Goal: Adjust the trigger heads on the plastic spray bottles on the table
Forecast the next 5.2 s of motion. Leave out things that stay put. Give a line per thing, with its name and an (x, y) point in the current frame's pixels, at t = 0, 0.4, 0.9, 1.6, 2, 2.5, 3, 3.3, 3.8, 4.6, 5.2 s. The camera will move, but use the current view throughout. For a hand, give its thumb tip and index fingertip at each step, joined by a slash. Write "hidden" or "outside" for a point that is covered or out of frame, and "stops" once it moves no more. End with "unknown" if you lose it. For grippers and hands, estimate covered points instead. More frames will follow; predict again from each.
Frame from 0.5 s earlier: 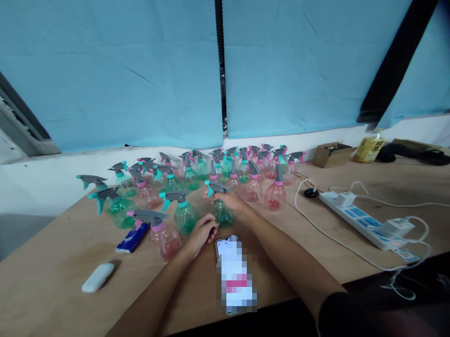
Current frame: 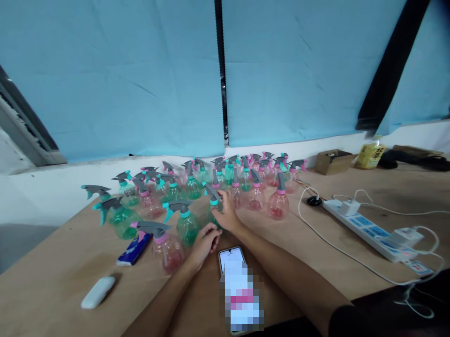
green spray bottle: (217, 207) (210, 206) (199, 206) (193, 205) stops
pink spray bottle: (216, 189) (216, 189) (216, 189) (216, 194) (218, 204) (221, 215) (222, 215) (222, 215) (222, 216) (221, 215) (221, 203)
left hand: (221, 231)/(215, 234) (220, 229)/(217, 231) (216, 227)/(212, 217) (214, 224)/(205, 217) (214, 225)/(208, 221) (215, 229)/(208, 229) (216, 231)/(213, 230) (215, 231)/(213, 230) (215, 232)/(213, 231) (215, 232)/(214, 231) (217, 232)/(221, 227)
right hand: (214, 207)/(216, 193) (207, 208)/(211, 196) (207, 211)/(205, 201) (210, 187)/(217, 172) (212, 193)/(212, 184) (214, 205)/(207, 203) (215, 206)/(210, 206) (216, 205)/(211, 206) (217, 206)/(210, 206) (216, 207)/(211, 208) (219, 205)/(215, 191)

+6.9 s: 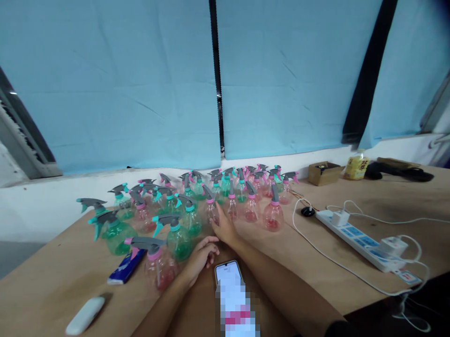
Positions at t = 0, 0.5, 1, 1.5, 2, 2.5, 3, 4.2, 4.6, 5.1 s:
pink spray bottle: (232, 203) (232, 204) (231, 203) (231, 207) (223, 221) (223, 227) (224, 229) (222, 230) (223, 229) (229, 218)
left hand: (215, 249)/(219, 242) (215, 248)/(220, 241) (215, 244)/(218, 242) (215, 243)/(219, 241) (215, 243)/(217, 243) (215, 243)/(218, 246) (215, 242)/(217, 246) (213, 239)/(213, 242) stops
right hand: (213, 220)/(216, 202) (229, 208)/(233, 195) (228, 206)/(237, 193) (228, 209)/(237, 194) (218, 212)/(216, 205) (218, 220)/(210, 220) (217, 219)/(212, 220) (217, 221)/(210, 221) (217, 220)/(210, 220) (223, 207)/(221, 202)

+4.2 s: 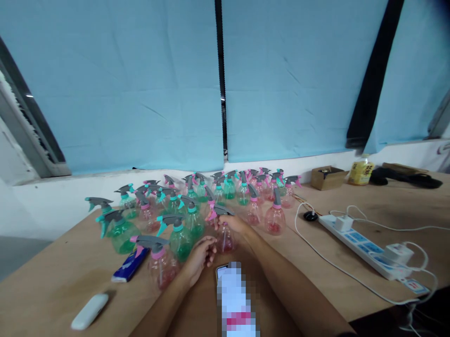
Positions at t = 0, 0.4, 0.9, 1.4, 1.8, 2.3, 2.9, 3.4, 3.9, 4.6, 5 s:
pink spray bottle: (225, 230) (227, 230) (232, 219) (232, 212) (230, 208) (235, 204) stops
pink spray bottle: (254, 207) (254, 207) (254, 207) (254, 207) (254, 207) (254, 207) (252, 209) (250, 213) (237, 233) stops
right hand: (220, 222)/(213, 222) (220, 222)/(212, 221) (226, 209)/(224, 204) (229, 212)/(234, 199) (228, 210)/(235, 199) (239, 219)/(241, 207) (247, 212)/(258, 200) (244, 213)/(256, 200) (229, 226)/(225, 224) (227, 226)/(224, 224) (227, 227)/(220, 224)

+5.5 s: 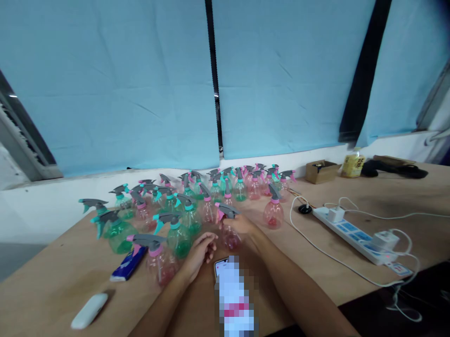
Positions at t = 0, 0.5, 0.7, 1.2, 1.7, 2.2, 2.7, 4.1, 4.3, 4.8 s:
pink spray bottle: (231, 228) (231, 227) (231, 227) (251, 213) (250, 206) (250, 204) stops
pink spray bottle: (274, 210) (274, 210) (274, 210) (274, 210) (274, 210) (274, 210) (274, 210) (236, 223) (237, 225) (238, 227)
right hand: (224, 224)/(221, 224) (224, 223)/(220, 221) (224, 222)/(221, 221) (246, 205)/(251, 194) (249, 203)/(253, 192) (250, 209)/(254, 193) (253, 203)/(260, 188) (231, 215)/(226, 210) (231, 217)/(225, 211) (231, 219)/(225, 215)

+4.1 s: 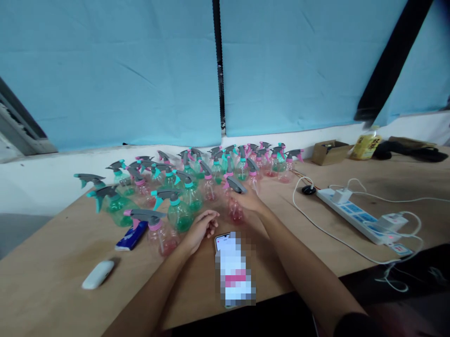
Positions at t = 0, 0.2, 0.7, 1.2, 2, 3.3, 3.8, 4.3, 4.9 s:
pink spray bottle: (236, 201) (237, 203) (237, 205) (236, 205) (228, 206) (249, 198) (269, 193) stops
right hand: (231, 193)/(226, 188) (231, 195)/(224, 189) (231, 197)/(225, 194) (231, 196)/(224, 195) (222, 198)/(217, 199) (245, 190)/(246, 179) (268, 182)/(274, 171) (271, 181)/(280, 169) (220, 214)/(218, 220)

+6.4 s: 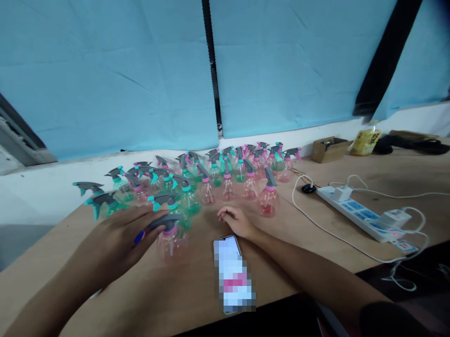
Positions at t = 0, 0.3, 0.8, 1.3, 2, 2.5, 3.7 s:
pink spray bottle: (171, 240) (205, 216) (221, 197) (223, 208) stops
left hand: (160, 232)/(171, 213) (192, 212)/(202, 197) (205, 191)/(200, 181) (206, 210)/(204, 211) (210, 217)/(210, 217) (211, 218)/(213, 220) (212, 221)/(213, 221)
right hand: (223, 215)/(218, 216) (208, 220)/(201, 197) (213, 195)/(207, 191) (212, 198)/(206, 193) (217, 201)/(209, 200) stops

